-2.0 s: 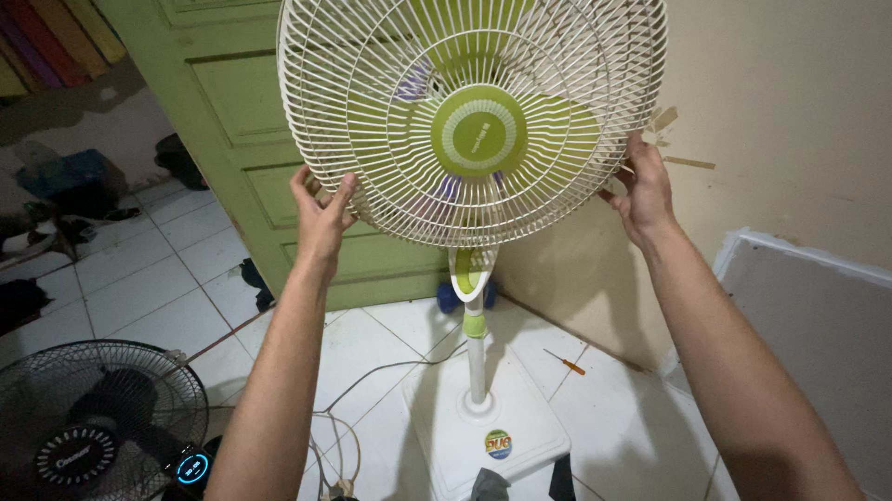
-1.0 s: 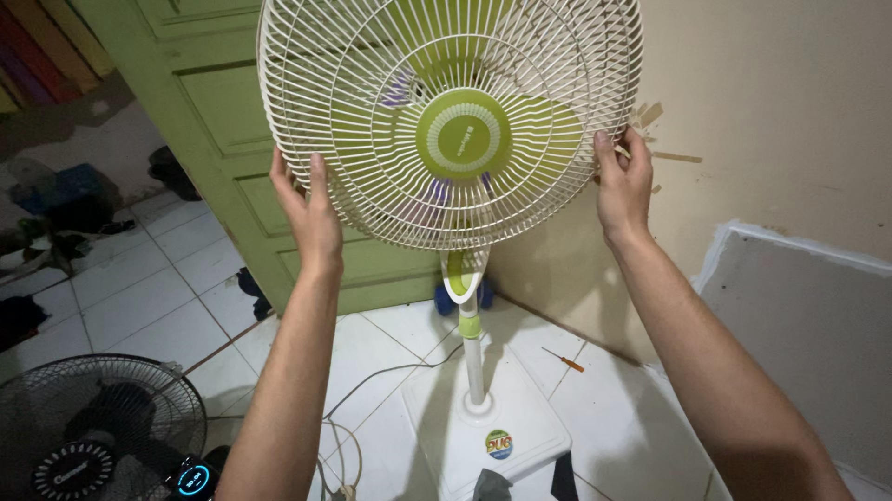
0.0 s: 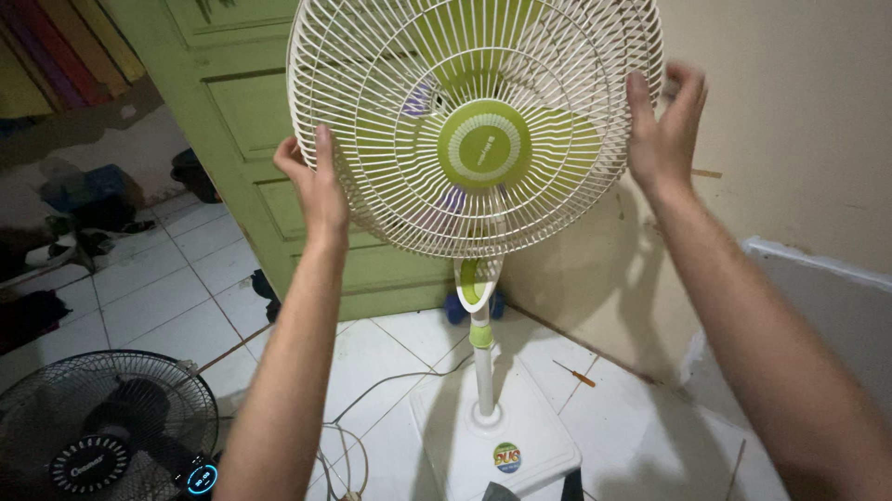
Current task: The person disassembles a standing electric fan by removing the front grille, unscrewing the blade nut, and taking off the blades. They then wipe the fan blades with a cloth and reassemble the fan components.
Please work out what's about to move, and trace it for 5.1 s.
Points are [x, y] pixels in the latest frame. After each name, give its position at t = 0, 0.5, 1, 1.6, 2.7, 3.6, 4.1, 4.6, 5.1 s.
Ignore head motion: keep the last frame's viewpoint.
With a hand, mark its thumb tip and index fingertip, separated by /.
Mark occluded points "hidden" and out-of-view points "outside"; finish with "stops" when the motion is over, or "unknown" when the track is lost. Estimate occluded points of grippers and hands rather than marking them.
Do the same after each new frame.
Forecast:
white front fan grille with green center cap: [484, 145] [476, 154] [477, 153] [476, 152] [466, 151] [456, 154] [451, 155] [456, 155] [489, 152]
left hand: [320, 133]/[289, 138] [362, 224]/[393, 209] [364, 221]/[382, 213] [361, 219]/[389, 208] [623, 164]/[632, 94] [620, 152]/[613, 95] [593, 158]/[589, 93] [300, 107]/[269, 103] [338, 105]/[298, 95]
right hand: [636, 78]/[670, 71] [579, 16]/outside [578, 32]/outside [579, 33]/outside [645, 130]/[628, 122] [640, 140]/[639, 130] [625, 164]/[637, 133] [617, 157]/[631, 131] [612, 151]/[659, 130]

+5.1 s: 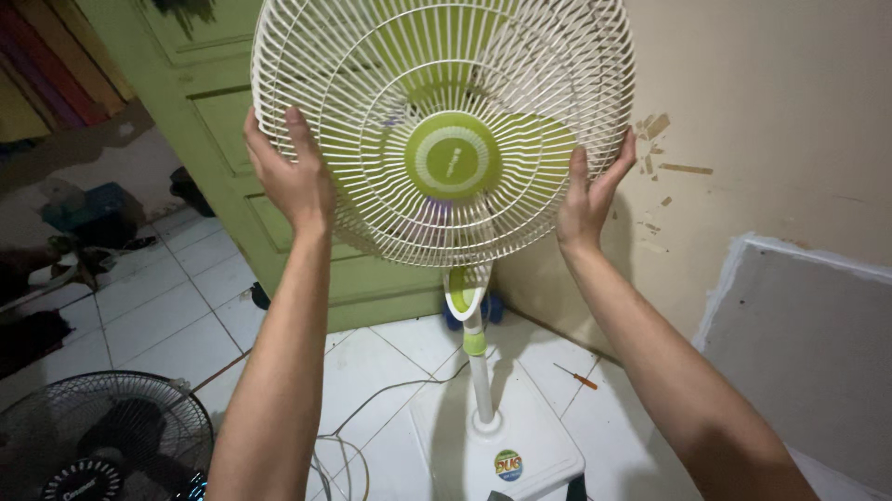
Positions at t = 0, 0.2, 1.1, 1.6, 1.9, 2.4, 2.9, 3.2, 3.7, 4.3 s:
white front fan grille with green center cap: [453, 157] [456, 160] [455, 166] [453, 163] [456, 162] [497, 171] [594, 218] [635, 268] [685, 338] [749, 388]
left hand: [291, 115]/[255, 107] [296, 115]/[257, 105] [291, 120]/[251, 113] [290, 122]/[249, 115] [290, 124]/[250, 115] [318, 134]/[268, 116] [427, 179]/[389, 155] [474, 231]/[436, 209] [494, 285]/[503, 259] [563, 314]/[580, 309]
right hand: [579, 152]/[629, 128] [584, 150]/[631, 129] [581, 152]/[631, 128] [584, 155]/[633, 131] [589, 153]/[638, 127] [647, 165]/[701, 136] [764, 220]/[837, 196] [808, 269]/[888, 243] outside outside

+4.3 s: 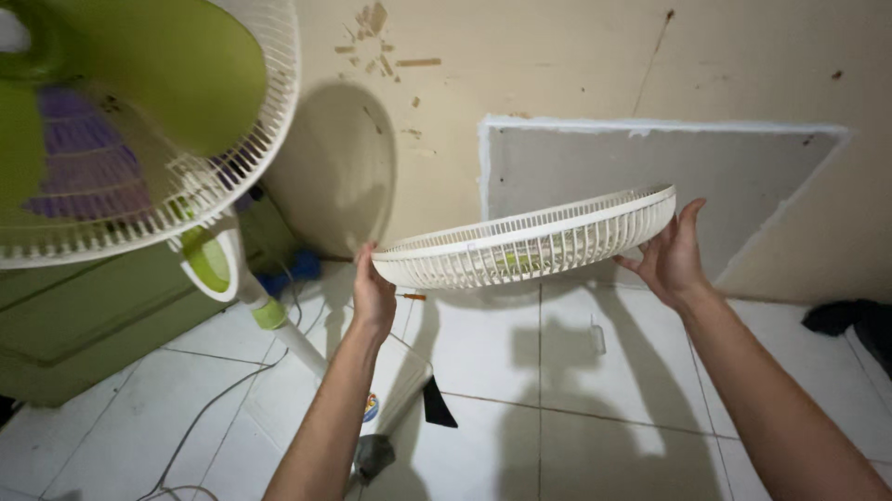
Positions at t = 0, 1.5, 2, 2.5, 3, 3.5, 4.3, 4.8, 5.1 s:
white front fan grille with green center cap: [521, 253] [514, 330] [510, 329] [507, 330] [506, 330] [514, 327] [500, 334] stops
small clear spray bottle: [598, 337] hidden hidden hidden hidden hidden [594, 330] [522, 279] [446, 302]
left hand: [361, 253]/[380, 242] [434, 334]/[424, 327] [434, 338]/[426, 331] [433, 337]/[425, 332] [432, 342]/[419, 337] [455, 335]/[443, 317] [472, 339]/[463, 320] [455, 317]/[452, 307] [440, 310]/[432, 293]
right hand: [703, 199]/[639, 191] [595, 344]/[597, 326] [587, 351]/[595, 332] [582, 354]/[582, 335] [581, 353]/[583, 334] [592, 344]/[591, 329] [594, 340]/[605, 327] [523, 297]/[528, 281] [460, 316]/[456, 302]

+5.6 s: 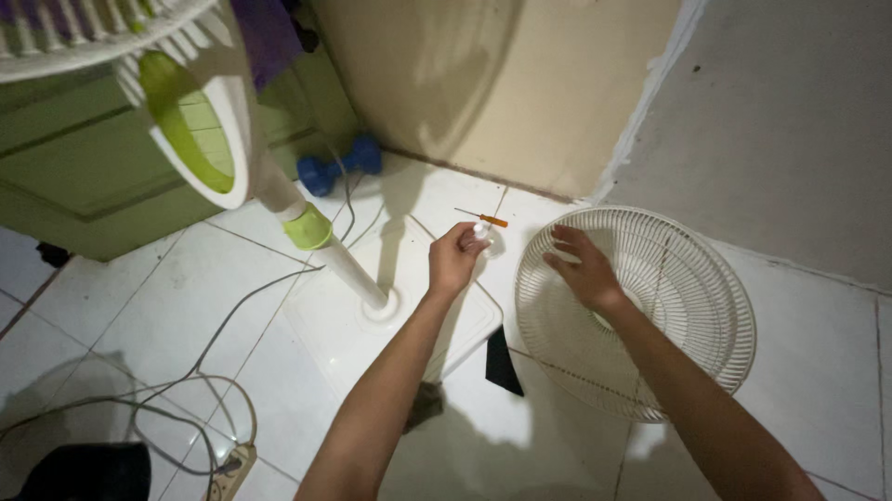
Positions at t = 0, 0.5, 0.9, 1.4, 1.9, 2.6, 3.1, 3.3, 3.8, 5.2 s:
small clear spray bottle: [479, 235] [484, 257] [487, 262] [489, 277] [492, 299] stops
left hand: [486, 246]/[476, 231] [487, 261]/[481, 251] [491, 271]/[483, 257] [503, 259]/[489, 232] [447, 211]/[426, 158] [65, 72]/outside unknown
right hand: [544, 259]/[555, 232] [588, 256]/[595, 237] [597, 254]/[603, 234] [573, 198]/[575, 169] [545, 137]/[548, 73] outside unknown

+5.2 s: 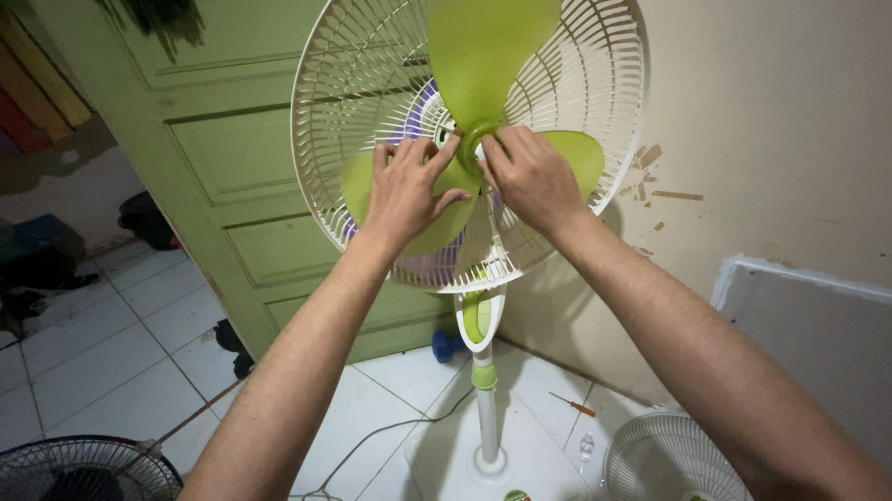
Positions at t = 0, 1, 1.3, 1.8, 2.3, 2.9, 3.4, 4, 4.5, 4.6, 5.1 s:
left hand: [468, 199]/[457, 135] [469, 200]/[456, 133] [467, 200]/[455, 136] [468, 199]/[452, 135] [469, 198]/[452, 137] [467, 199]/[450, 135] [466, 199]/[451, 136] [468, 199]/[451, 139] [479, 222]/[447, 137] stops

